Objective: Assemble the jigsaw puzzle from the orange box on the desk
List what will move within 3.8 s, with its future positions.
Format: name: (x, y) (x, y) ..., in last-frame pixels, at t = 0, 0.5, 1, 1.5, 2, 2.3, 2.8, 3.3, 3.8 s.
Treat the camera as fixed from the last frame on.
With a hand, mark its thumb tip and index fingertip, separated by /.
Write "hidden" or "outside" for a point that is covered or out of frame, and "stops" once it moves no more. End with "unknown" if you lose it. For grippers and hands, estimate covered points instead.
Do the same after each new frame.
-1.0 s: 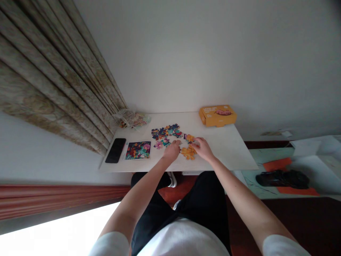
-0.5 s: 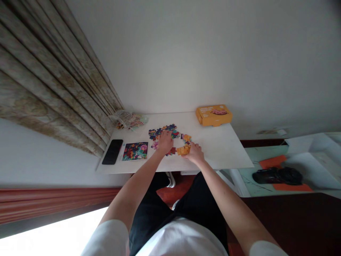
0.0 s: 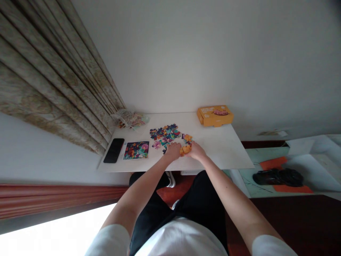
pile of colorful puzzle pieces: (165, 132) (165, 132) (165, 132) (165, 132) (165, 132) (166, 135) (166, 133) (169, 131) (170, 127)
left hand: (182, 155)/(181, 149) (177, 143)/(179, 144) (167, 149)/(169, 144) (173, 153)/(173, 146) (161, 147)/(160, 140) (155, 151)/(152, 143) (165, 139)/(162, 131) (173, 143)/(170, 135) (171, 132)/(171, 125)
right hand: (185, 156)/(189, 146) (187, 148)/(187, 148) (177, 148)/(178, 139) unknown

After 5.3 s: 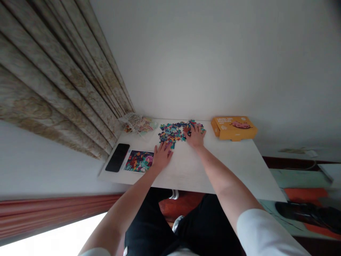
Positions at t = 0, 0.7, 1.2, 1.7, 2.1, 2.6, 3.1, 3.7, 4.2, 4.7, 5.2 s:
red puzzle piece: hidden (185, 130) (181, 155) (176, 161) stops
red puzzle piece: hidden hidden hidden hidden hidden hidden hidden (195, 138) (195, 140) (190, 143) (194, 148)
left hand: (171, 152)/(171, 144) (173, 144)/(172, 138) (174, 137)/(170, 132) (174, 135)/(170, 129) (173, 142)/(174, 135) (175, 163)/(181, 158) (180, 165)/(184, 160) (178, 169)/(182, 163) (175, 158)/(178, 154) (181, 139)/(177, 133) (178, 144)/(177, 138)
right hand: (185, 132)/(190, 126) (185, 136)/(185, 130) (178, 150)/(179, 150) (178, 156)/(178, 154) (182, 155)/(181, 153) (193, 139)/(196, 134) (197, 140)/(198, 137) (192, 143)/(192, 137) (194, 144)/(194, 137) (187, 147)/(189, 137) (193, 152)/(191, 144)

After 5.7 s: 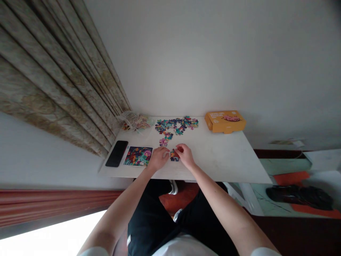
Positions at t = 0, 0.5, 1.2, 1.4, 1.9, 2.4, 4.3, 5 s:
left hand: (168, 152)/(170, 151) (164, 131)/(159, 126) (160, 134)/(159, 125) (160, 136)/(158, 129) (174, 151)/(174, 149) (171, 139)/(172, 132) unknown
right hand: (175, 149)/(176, 148) (175, 150)/(174, 152) (167, 140)/(166, 135) (169, 138)/(168, 135) (184, 137)/(184, 135) (184, 137)/(183, 134) (185, 162)/(184, 160) (184, 148)/(183, 145)

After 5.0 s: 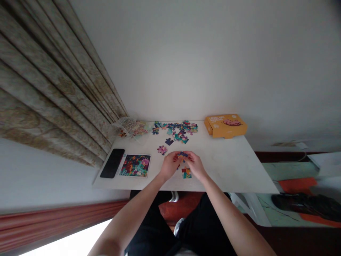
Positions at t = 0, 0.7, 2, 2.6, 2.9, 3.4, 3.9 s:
orange and green puzzle piece: (186, 173) (186, 173) (186, 173) (186, 173) (187, 170) (194, 159) hidden
navy and yellow puzzle piece: hidden hidden (197, 156) (191, 159) (188, 161) (194, 153) (196, 153)
pink puzzle piece: (162, 150) (162, 150) (165, 143) (165, 137) (165, 134) stops
left hand: (180, 158)/(181, 153) (184, 175)/(187, 168) (173, 148)/(176, 142) (173, 136)/(174, 133) (178, 170)/(179, 158) (165, 158)/(169, 153) (171, 157)/(170, 151)
right hand: (183, 156)/(183, 152) (181, 129)/(178, 124) (196, 160)/(196, 156) (190, 164)/(189, 158) (183, 175)/(184, 161) (190, 157)/(192, 151) (195, 157)/(192, 152)

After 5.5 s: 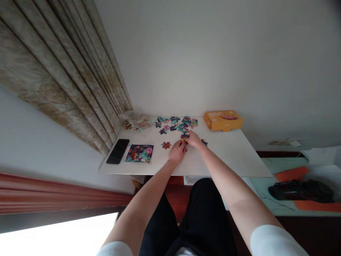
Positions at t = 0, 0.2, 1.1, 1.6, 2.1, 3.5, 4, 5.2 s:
orange and green puzzle piece: hidden hidden (187, 137) (173, 157) (174, 160) (179, 159) stops
blue and orange puzzle piece: (185, 136) (189, 134) (196, 148) (194, 149) (177, 150) stops
left hand: (185, 149)/(187, 145) (185, 147)/(187, 145) (186, 140)/(185, 135) (171, 159)/(174, 157) (171, 164)/(175, 163) (176, 168)/(180, 163) (171, 161)/(177, 155) (168, 157)/(171, 152)
right hand: (184, 137)/(184, 134) (187, 136)/(187, 136) (194, 149)/(195, 145) (193, 149)/(194, 146) (177, 150)/(179, 148) (179, 151)/(178, 150) (182, 160)/(178, 156) (187, 145)/(189, 139)

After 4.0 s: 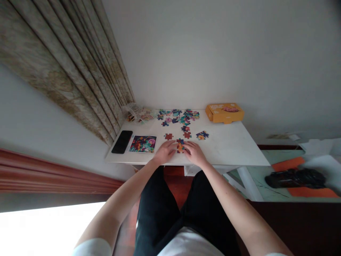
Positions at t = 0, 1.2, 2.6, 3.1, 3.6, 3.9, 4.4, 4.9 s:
red puzzle piece: (187, 135) (190, 134) (171, 143) (172, 142) (175, 145) stops
left hand: (173, 151)/(179, 145) (170, 147)/(173, 142) (171, 143)/(170, 142) (172, 145)/(169, 144) (175, 148)/(177, 143) (177, 150)/(180, 143) (178, 151)/(181, 144) (180, 153)/(182, 147)
right hand: (184, 150)/(180, 146) (189, 137)/(191, 131) (181, 150)/(180, 145) (180, 150)/(180, 145) (180, 150)/(179, 146) (180, 150)/(179, 145) (181, 150)/(180, 145) (197, 139)/(198, 134)

